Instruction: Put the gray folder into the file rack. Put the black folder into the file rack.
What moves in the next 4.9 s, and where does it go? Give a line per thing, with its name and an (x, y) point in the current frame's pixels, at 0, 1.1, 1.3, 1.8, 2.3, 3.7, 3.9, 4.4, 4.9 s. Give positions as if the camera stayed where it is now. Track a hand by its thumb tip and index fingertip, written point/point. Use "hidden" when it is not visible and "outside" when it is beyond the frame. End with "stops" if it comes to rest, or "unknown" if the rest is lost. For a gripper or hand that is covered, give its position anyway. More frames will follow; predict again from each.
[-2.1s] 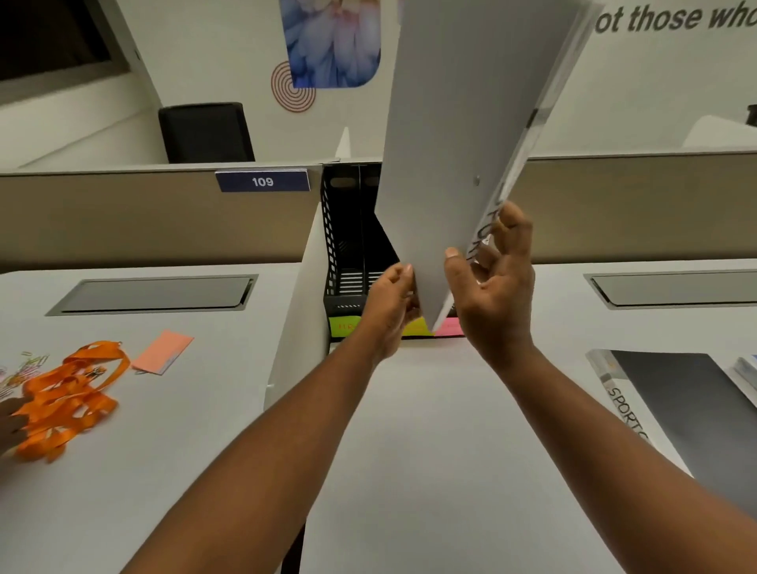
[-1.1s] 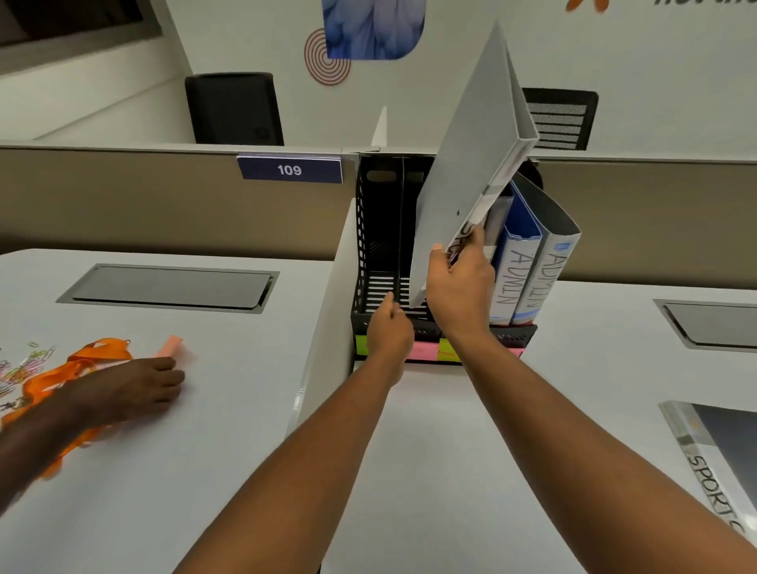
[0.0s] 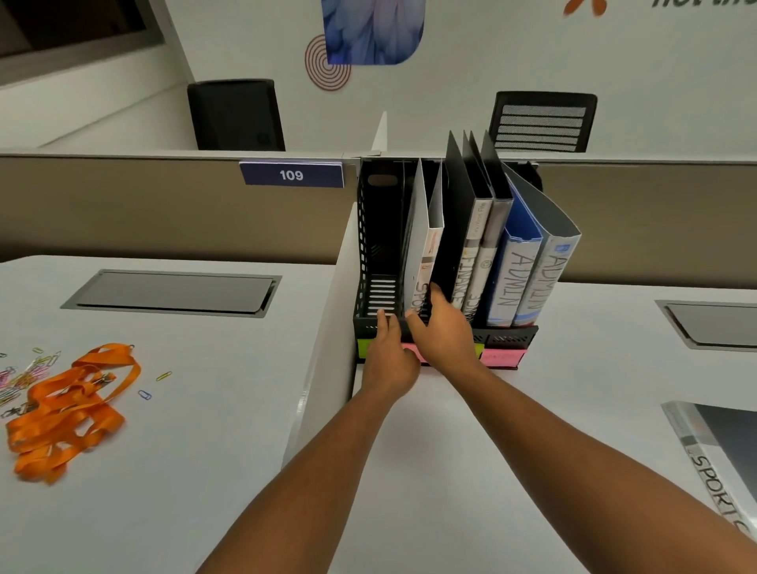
gray folder: (423, 243) (442, 267) stops
black folder: (724, 462) (724, 462) (724, 462) outside outside (578, 439) (574, 417) (523, 363) (503, 348)
left hand: (409, 351)/(397, 310) (617, 454)/(608, 428) (648, 471)/(635, 442) (680, 476)/(664, 449) (699, 474)/(682, 447) (519, 407)/(509, 413) (510, 407)/(503, 413) (454, 372)/(454, 374) (428, 318)/(431, 311)
right hand: (411, 308)/(422, 287) (676, 501)/(721, 474) (714, 536)/outside outside outside (666, 439)/(636, 431) (673, 430)/(640, 416) (620, 402)/(596, 368) (572, 368)/(577, 381)

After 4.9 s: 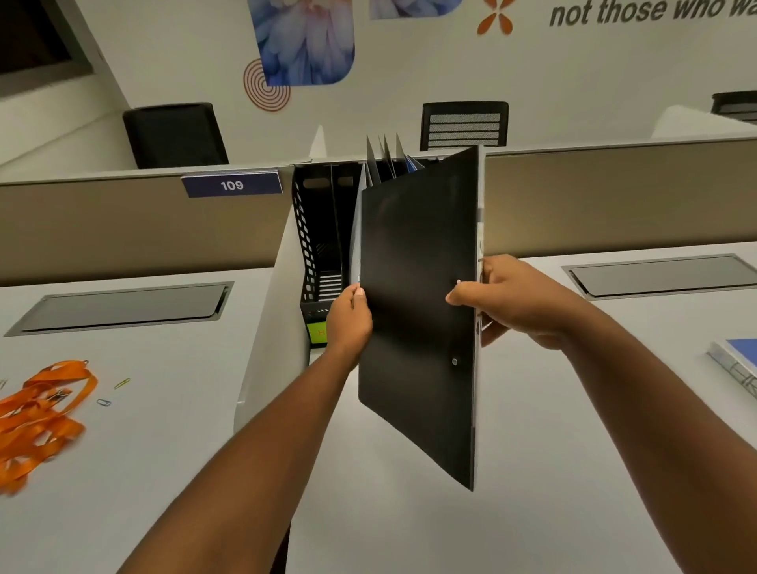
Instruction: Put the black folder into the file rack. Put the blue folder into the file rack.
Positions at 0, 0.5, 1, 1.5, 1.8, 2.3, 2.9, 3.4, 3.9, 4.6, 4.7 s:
black folder: (423, 308) (417, 248) (427, 243) (397, 187) (352, 168) (359, 211) (366, 225) stops
blue HR folder: (739, 361) (739, 361) (739, 361) (739, 361) (739, 361) (739, 361) (739, 361) (739, 361) (739, 361) outside outside
left hand: (358, 289)/(363, 286) (371, 276)/(374, 250) (364, 289)/(350, 251) (352, 285)/(338, 242) (348, 287)/(335, 247) (351, 282)/(338, 241) (363, 293)/(348, 251) (419, 364)/(412, 320) (569, 379)/(551, 351) outside/(740, 395) outside/(738, 397)
right hand: (446, 295)/(453, 305) (441, 254)/(463, 272) (451, 235)/(481, 258) (405, 201)/(416, 227) (354, 176)/(361, 191) (339, 238)/(349, 239) (375, 302)/(377, 284) (458, 374)/(453, 348) (623, 430)/(611, 405) outside outside

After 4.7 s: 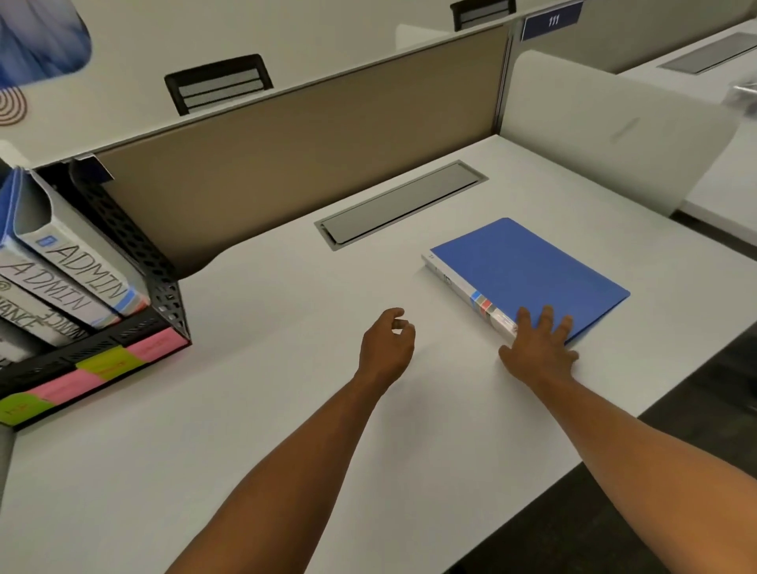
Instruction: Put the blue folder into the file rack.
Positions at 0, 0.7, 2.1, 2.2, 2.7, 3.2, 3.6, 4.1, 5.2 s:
blue HR folder: (524, 278) (469, 249) (35, 425) (19, 416) outside outside outside outside outside
left hand: (407, 322)/(402, 310) (416, 321)/(412, 310) outside outside outside/(39, 446) outside outside outside outside
right hand: (504, 349)/(524, 312) (501, 312)/(504, 285) outside/(12, 460) outside outside outside outside outside outside

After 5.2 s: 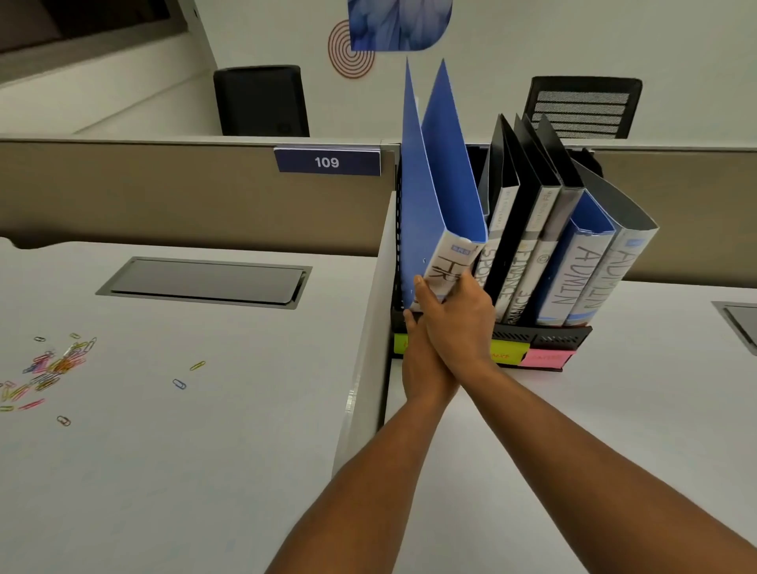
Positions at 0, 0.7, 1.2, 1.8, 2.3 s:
blue HR folder: (438, 207) (432, 213) (442, 191) (436, 177) (417, 212)
left hand: (481, 337)/(438, 304) (446, 300)/(417, 295) (456, 268)/(419, 253) (452, 252)/(416, 240) (442, 273)/(411, 257)
right hand: (418, 277)/(437, 271) (414, 234)/(499, 170) (425, 193)/(469, 144) (419, 153)/(452, 94) (405, 237)/(431, 199)

